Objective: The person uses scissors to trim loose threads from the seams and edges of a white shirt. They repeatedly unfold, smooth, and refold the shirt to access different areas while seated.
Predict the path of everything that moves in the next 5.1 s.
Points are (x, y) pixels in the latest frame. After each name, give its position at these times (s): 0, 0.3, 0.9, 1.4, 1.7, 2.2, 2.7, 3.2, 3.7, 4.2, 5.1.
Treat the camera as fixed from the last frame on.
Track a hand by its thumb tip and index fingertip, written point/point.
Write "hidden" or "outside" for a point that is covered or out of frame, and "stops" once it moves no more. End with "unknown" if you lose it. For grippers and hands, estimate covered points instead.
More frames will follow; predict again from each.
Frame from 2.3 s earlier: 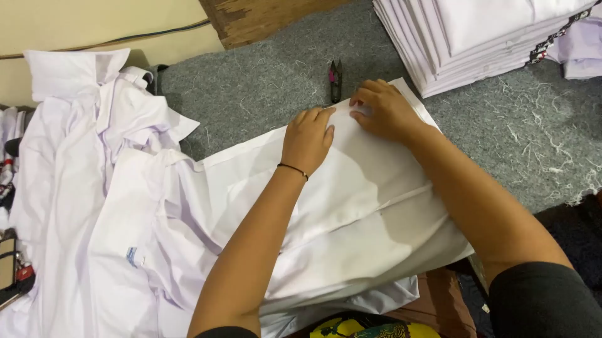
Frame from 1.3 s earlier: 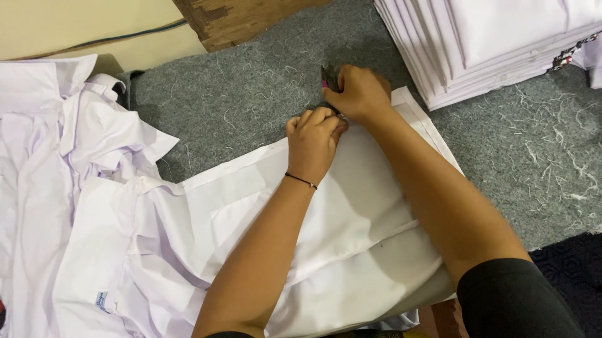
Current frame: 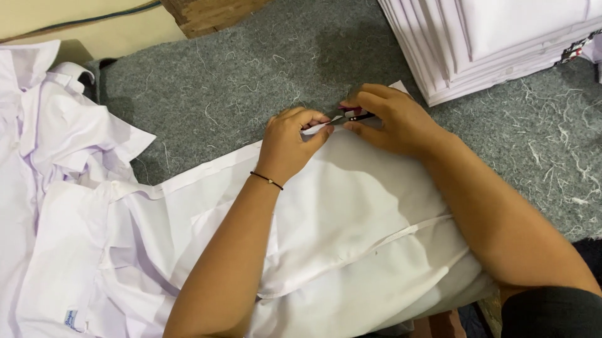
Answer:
black and pink thread snips: (352, 115) (350, 119) (349, 116) (358, 113) (357, 118) (350, 124) (349, 125) (350, 124) (347, 123) (329, 130) (330, 131)
left hand: (330, 129)/(327, 120) (326, 128)/(324, 124) (326, 128)/(325, 123) (328, 126)/(326, 127) (328, 128)/(325, 124) (327, 128)/(326, 124) (325, 130)/(326, 125) (323, 133)/(322, 123) (301, 132)/(300, 126) (305, 134)/(304, 129) (305, 136)/(306, 131)
right hand: (344, 127)/(348, 111) (342, 130)/(346, 118) (342, 124)/(342, 110) (344, 125)/(346, 96) (344, 125)/(342, 107) (338, 131)/(338, 115) (338, 132)/(339, 121) (338, 132)/(338, 118) (332, 132)/(333, 114) (323, 135)/(321, 122) (322, 135)/(319, 125)

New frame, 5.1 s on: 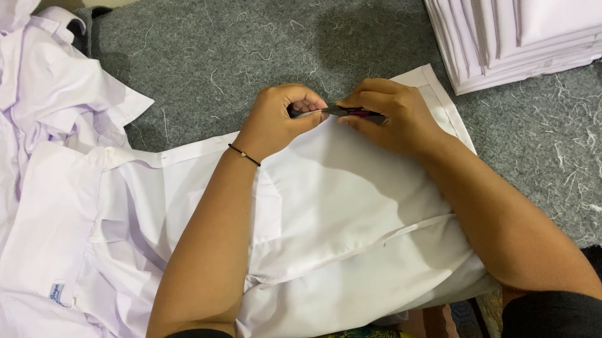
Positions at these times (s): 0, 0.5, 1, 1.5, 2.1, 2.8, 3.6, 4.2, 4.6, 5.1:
black and pink thread snips: (352, 112) (357, 110) (353, 111) (359, 108) (383, 89) (397, 71) (404, 80) (383, 103) stops
left hand: (322, 115)/(323, 110) (322, 113)/(322, 107) (322, 114)/(322, 108) (323, 113)/(323, 109) (324, 105)/(324, 107) (312, 99)/(313, 103) (348, 100)/(351, 102) (352, 114)/(351, 109) stops
right hand: (341, 116)/(339, 104) (345, 116)/(345, 98) (345, 117)/(345, 102) (349, 113)/(349, 100) (364, 94)/(368, 75) (389, 79)/(398, 71) (387, 85)/(396, 68) (371, 117)/(365, 91) (367, 117)/(363, 95) (369, 114)/(366, 95)

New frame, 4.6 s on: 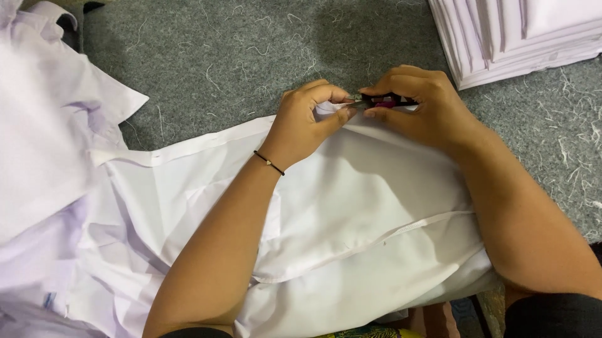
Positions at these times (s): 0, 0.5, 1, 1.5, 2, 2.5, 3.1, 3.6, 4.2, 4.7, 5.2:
black and pink thread snips: (382, 100) (386, 99) (379, 103) (382, 101) (379, 102) (379, 103) (391, 93) (393, 78) (387, 78) (390, 77) (386, 99)
right hand: (366, 114)/(362, 91) (368, 110)/(365, 91) (365, 113)/(360, 93) (367, 111)/(362, 91) (364, 113)/(360, 94) (365, 113)/(361, 92) (371, 104)/(372, 83) (385, 82)/(392, 71) (382, 86)/(386, 73) (382, 89)/(386, 71) (372, 115)/(366, 88)

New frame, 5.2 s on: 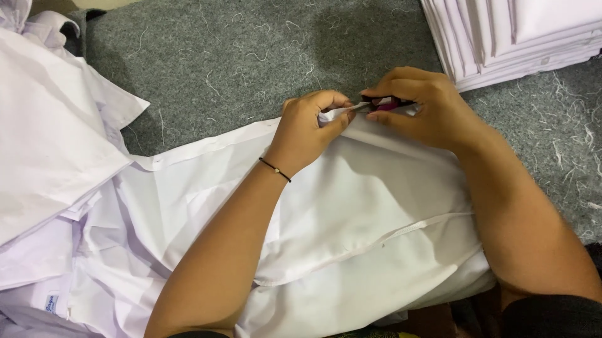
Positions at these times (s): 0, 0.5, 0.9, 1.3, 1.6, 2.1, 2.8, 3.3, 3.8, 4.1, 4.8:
black and pink thread snips: (382, 103) (381, 105) (382, 104) (387, 100) (382, 103) (383, 103) (384, 104) (398, 95) (393, 105) stops
right hand: (369, 118)/(362, 93) (370, 118)/(362, 96) (368, 115)/(362, 96) (372, 118)/(366, 90) (369, 118)/(361, 96) (372, 115)/(366, 97) (374, 116)/(367, 96) (380, 109)/(374, 85) (377, 120)/(370, 98) stops

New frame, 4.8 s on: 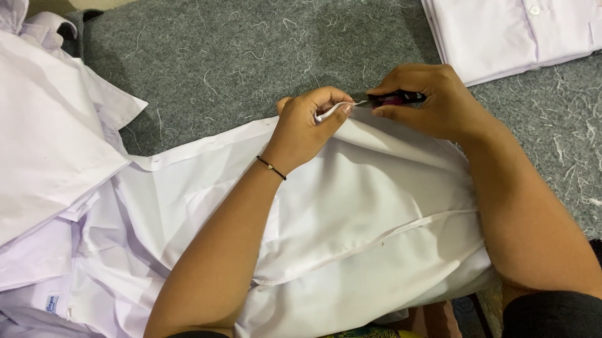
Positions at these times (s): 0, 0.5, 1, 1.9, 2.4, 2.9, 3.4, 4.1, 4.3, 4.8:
black and pink thread snips: (391, 99) (397, 94) (396, 93) (382, 100) (390, 103) (388, 106) (396, 94) (364, 69) stops
white shirt with chest pocket: (293, 222) (294, 221) (294, 221) (294, 221) (294, 221) (294, 221) (293, 220) (284, 238) (277, 238) (272, 267)
left hand: (349, 107)/(353, 108) (346, 104)/(349, 109) (345, 108)/(337, 117) (360, 113)/(359, 116) (358, 111)/(360, 112) (361, 111)/(362, 114) (356, 110)/(359, 111) (359, 134)/(369, 116) (330, 156)/(337, 129) (207, 298)/(195, 247)
right hand: (373, 113)/(368, 94) (376, 106)/(374, 88) (384, 105)/(378, 87) (380, 115)/(374, 95) (377, 121)/(373, 102) (372, 118)/(371, 108) (378, 106)/(375, 87) (364, 79)/(365, 49) (378, 108)/(382, 91) (433, 146)/(444, 145)

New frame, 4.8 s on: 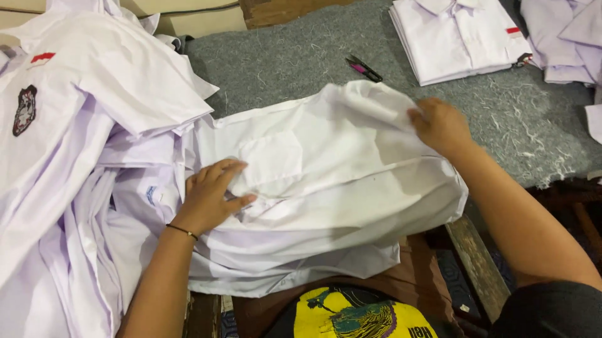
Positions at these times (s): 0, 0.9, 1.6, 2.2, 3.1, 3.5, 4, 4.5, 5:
white shirt with chest pocket: (296, 192) (295, 192) (296, 191) (307, 187) (317, 183) (317, 182) (313, 188) (307, 187) (330, 188)
left hand: (253, 198)/(246, 167) (339, 214)/(340, 197) (326, 210)/(323, 185) (231, 163)/(223, 152) (296, 198)/(309, 188) (298, 200)/(313, 192) (302, 210)/(310, 201) (220, 193)/(221, 193) (248, 207)/(244, 183)
right hand: (410, 113)/(418, 116) (353, 186)/(350, 181) (461, 143)/(473, 135) (487, 105)/(491, 117) (435, 164)/(443, 138) (426, 144)/(437, 119) (455, 144)/(460, 122) (452, 138)/(449, 132) (504, 124)/(503, 121)

